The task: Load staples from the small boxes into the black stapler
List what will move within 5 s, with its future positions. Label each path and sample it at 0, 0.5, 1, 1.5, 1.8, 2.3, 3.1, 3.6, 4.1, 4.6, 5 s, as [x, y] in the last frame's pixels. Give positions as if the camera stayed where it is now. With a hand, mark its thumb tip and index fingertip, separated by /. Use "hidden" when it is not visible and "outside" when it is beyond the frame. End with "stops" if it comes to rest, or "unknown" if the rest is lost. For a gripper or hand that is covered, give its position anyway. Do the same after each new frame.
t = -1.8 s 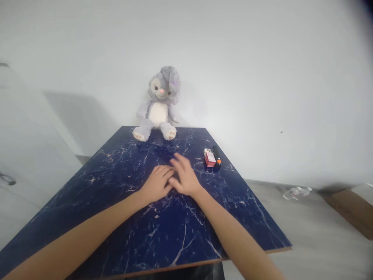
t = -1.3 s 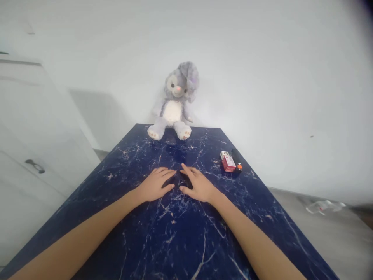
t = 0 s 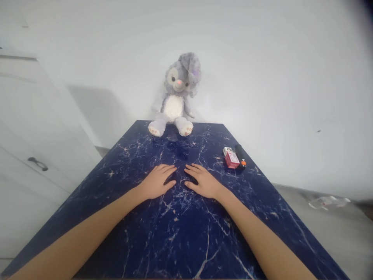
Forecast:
black stapler with orange tip: [241, 157] [241, 157] [241, 154] [238, 153] [227, 152] [191, 151] [153, 156] stops
small white box with dark print: [227, 151] [227, 151] [227, 151] [225, 150] [215, 150] [182, 148] [149, 150] stops
red and white staple box: [233, 158] [233, 158] [233, 158] [230, 157] [220, 156] [183, 155] [142, 158] [142, 155] stops
red and white staple box: [232, 163] [232, 163] [232, 163] [229, 162] [220, 161] [183, 160] [141, 163] hidden hidden hidden hidden
red and white staple box: [232, 166] [232, 166] [232, 166] [229, 165] [219, 165] [183, 164] [141, 166] hidden hidden hidden hidden
left hand: [175, 181]/[178, 170] [179, 188]/[170, 195] [181, 187]/[185, 177] [180, 202]/[187, 184] [178, 197]/[184, 196] [179, 198]/[184, 196] [177, 202]/[179, 203] [148, 165]/[147, 163] [141, 160]/[141, 160] stops
right hand: [186, 184]/[185, 170] [209, 163]/[207, 156] [239, 156]/[250, 150] [237, 158]/[242, 153] [227, 158]/[231, 152] [190, 156]/[193, 151] [151, 162]/[157, 155] [158, 177]/[155, 177] [168, 187]/[162, 184] [168, 186]/[162, 183] [168, 184]/[162, 179]

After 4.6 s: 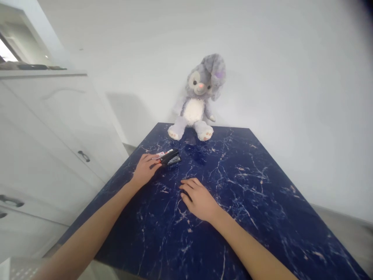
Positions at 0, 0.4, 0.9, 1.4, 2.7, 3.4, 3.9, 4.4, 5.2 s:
black stapler with orange tip: [170, 158] [168, 159] [168, 157] [163, 158] [163, 159] [166, 158] [169, 159] [163, 159] [164, 159]
left hand: [160, 162]/[160, 162] [160, 163]/[162, 163] [159, 164]/[158, 162] [161, 166]/[161, 158] [163, 165]/[163, 155] [164, 163]/[168, 151] [165, 163]/[167, 152] [153, 158]/[157, 153] [153, 157]/[152, 151]
right hand: [183, 192]/[178, 187] [183, 188]/[178, 183] [179, 159]/[177, 150] [179, 160]/[177, 150] [180, 161]/[181, 148] [179, 160]/[181, 162] [191, 161]/[191, 160] [185, 156]/[178, 154] [183, 156]/[179, 151]

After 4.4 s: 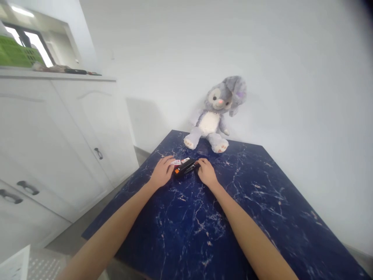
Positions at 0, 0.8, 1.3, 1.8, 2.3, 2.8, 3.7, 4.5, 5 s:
black stapler with orange tip: [186, 167] [187, 167] [187, 168] [189, 168] [189, 170] [197, 172] [204, 171] stops
red and white staple box: [176, 163] [174, 161] [173, 163] [177, 165] [175, 160] [190, 178] [192, 179] [201, 194] [206, 191]
left hand: [174, 165]/[177, 160] [172, 163]/[170, 158] [170, 164]/[174, 163] [178, 167]/[181, 167] [168, 159]/[173, 164] [186, 175]/[185, 175] [193, 185]/[195, 172] [201, 195]/[203, 189] [202, 191]/[203, 185]
right hand: [202, 167]/[195, 163] [200, 166]/[196, 161] [198, 167]/[196, 157] [196, 164]/[194, 161] [201, 163]/[200, 162] [207, 170]/[203, 166] [209, 180]/[203, 177] [207, 181]/[201, 180] [219, 176]/[217, 170]

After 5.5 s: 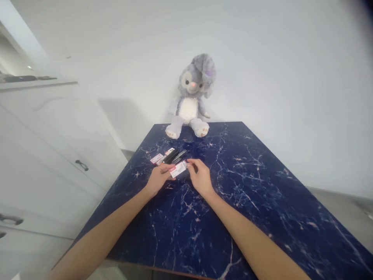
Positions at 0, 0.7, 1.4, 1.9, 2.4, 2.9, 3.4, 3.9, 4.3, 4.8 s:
black stapler with orange tip: [174, 157] [174, 157] [170, 158] [167, 160] [168, 159] [170, 159] [170, 159] [170, 159] [170, 159] [172, 156]
red and white staple box: [178, 169] [183, 169] [172, 176] [172, 176] [172, 176] [172, 176] [179, 175] [177, 168] [156, 158] [160, 153]
left hand: [176, 171]/[176, 167] [180, 177]/[179, 166] [169, 170]/[167, 159] [166, 173]/[166, 157] [163, 168]/[164, 157] [153, 161]/[155, 159] [178, 176]/[182, 174] [176, 175]/[178, 174] [156, 158]/[158, 156] [173, 163]/[172, 160]
right hand: [190, 164]/[187, 161] [191, 163]/[189, 161] [185, 161]/[185, 148] [182, 161]/[179, 152] [182, 160]/[182, 145] [203, 182]/[197, 180] [204, 181]/[198, 180] [204, 181]/[198, 180] [204, 181]/[198, 180] [203, 183]/[197, 176]

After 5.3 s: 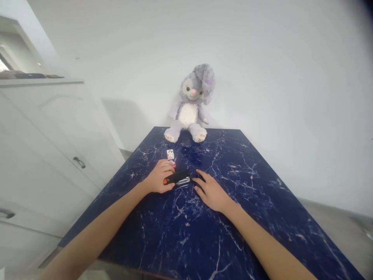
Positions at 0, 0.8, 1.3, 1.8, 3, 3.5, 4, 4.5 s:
black stapler with orange tip: [177, 178] [175, 189] stops
small white box with dark print: [170, 155] [173, 156] [179, 171] stops
red and white staple box: [173, 165] [173, 165] [170, 170] [167, 176] [157, 181] [158, 178] [161, 181] [162, 181]
red and white staple box: [148, 161] [148, 161] [148, 161] [148, 161] [158, 187] [159, 189] stops
left hand: [173, 183]/[176, 178] [176, 160]/[176, 154] [176, 175]/[182, 165] [168, 166]/[168, 167] [156, 179]/[161, 177] [161, 183]/[162, 174] [163, 184]/[163, 176] [164, 187]/[166, 177]

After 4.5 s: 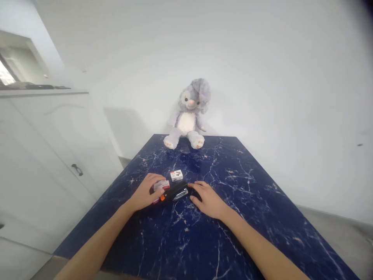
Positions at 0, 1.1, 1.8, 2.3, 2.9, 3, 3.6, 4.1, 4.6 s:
black stapler with orange tip: [175, 192] [180, 191] [186, 192] [185, 190] [182, 189] [182, 189] [182, 189] hidden hidden
red and white staple box: [162, 185] [164, 181] [160, 184] [166, 176] [186, 208] [187, 204] [197, 188] [195, 198] [190, 197]
red and white staple box: [160, 193] hidden [157, 183] stops
red and white staple box: [157, 199] [157, 199] [157, 199] [157, 199] [157, 199] [159, 200] [169, 207] [178, 206] [178, 206]
left hand: [164, 191]/[166, 181] [170, 200]/[169, 192] [160, 183]/[164, 176] [168, 179]/[170, 170] [181, 215]/[187, 203] [176, 206]/[179, 197] [161, 226]/[173, 216] [183, 192]/[189, 190] [180, 192]/[181, 191]
right hand: [193, 196]/[188, 185] [191, 197]/[195, 197] [206, 198]/[203, 187] [206, 195]/[202, 188] [194, 217]/[189, 196] [193, 213]/[189, 197] [204, 195]/[204, 183] [199, 201]/[198, 188] [198, 207]/[196, 190]

